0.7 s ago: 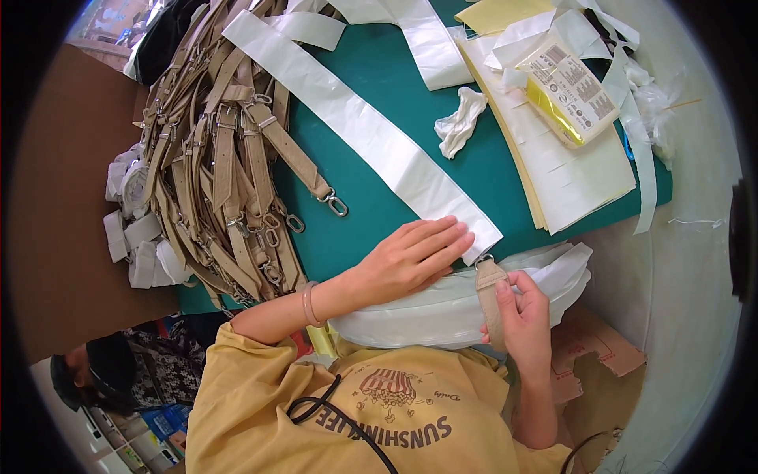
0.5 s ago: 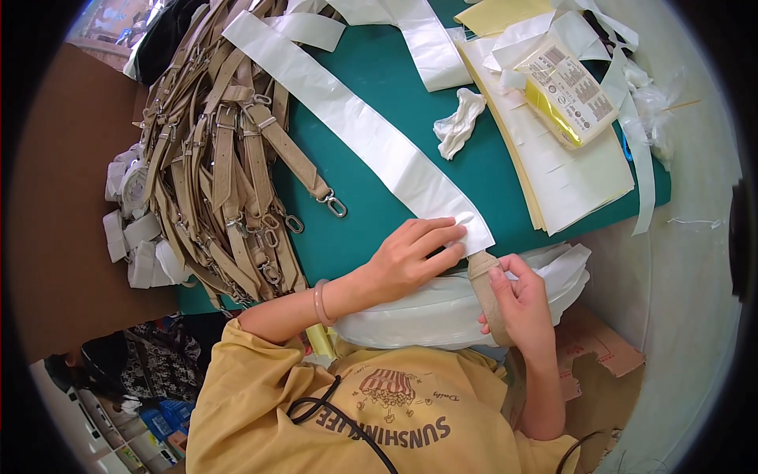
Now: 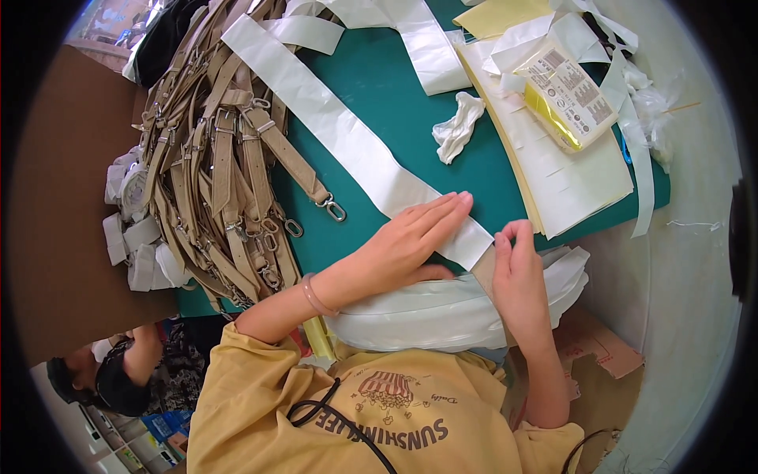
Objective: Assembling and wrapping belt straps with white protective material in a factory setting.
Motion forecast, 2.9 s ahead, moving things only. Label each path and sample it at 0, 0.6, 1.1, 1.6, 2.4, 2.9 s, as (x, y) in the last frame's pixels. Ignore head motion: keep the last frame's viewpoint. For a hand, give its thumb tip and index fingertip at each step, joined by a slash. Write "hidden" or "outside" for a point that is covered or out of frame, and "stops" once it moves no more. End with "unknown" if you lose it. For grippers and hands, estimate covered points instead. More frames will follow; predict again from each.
long white protective sleeve: (355, 140) (247, 239) outside outside outside (208, 465)
tan belt strap with metal clasps: (489, 282) (429, 420) outside hidden hidden outside
left hand: (449, 274)/(474, 211) (356, 410)/(372, 386) outside outside/(264, 469) unknown
right hand: (499, 235)/(502, 240) (461, 425)/(456, 397) outside unknown

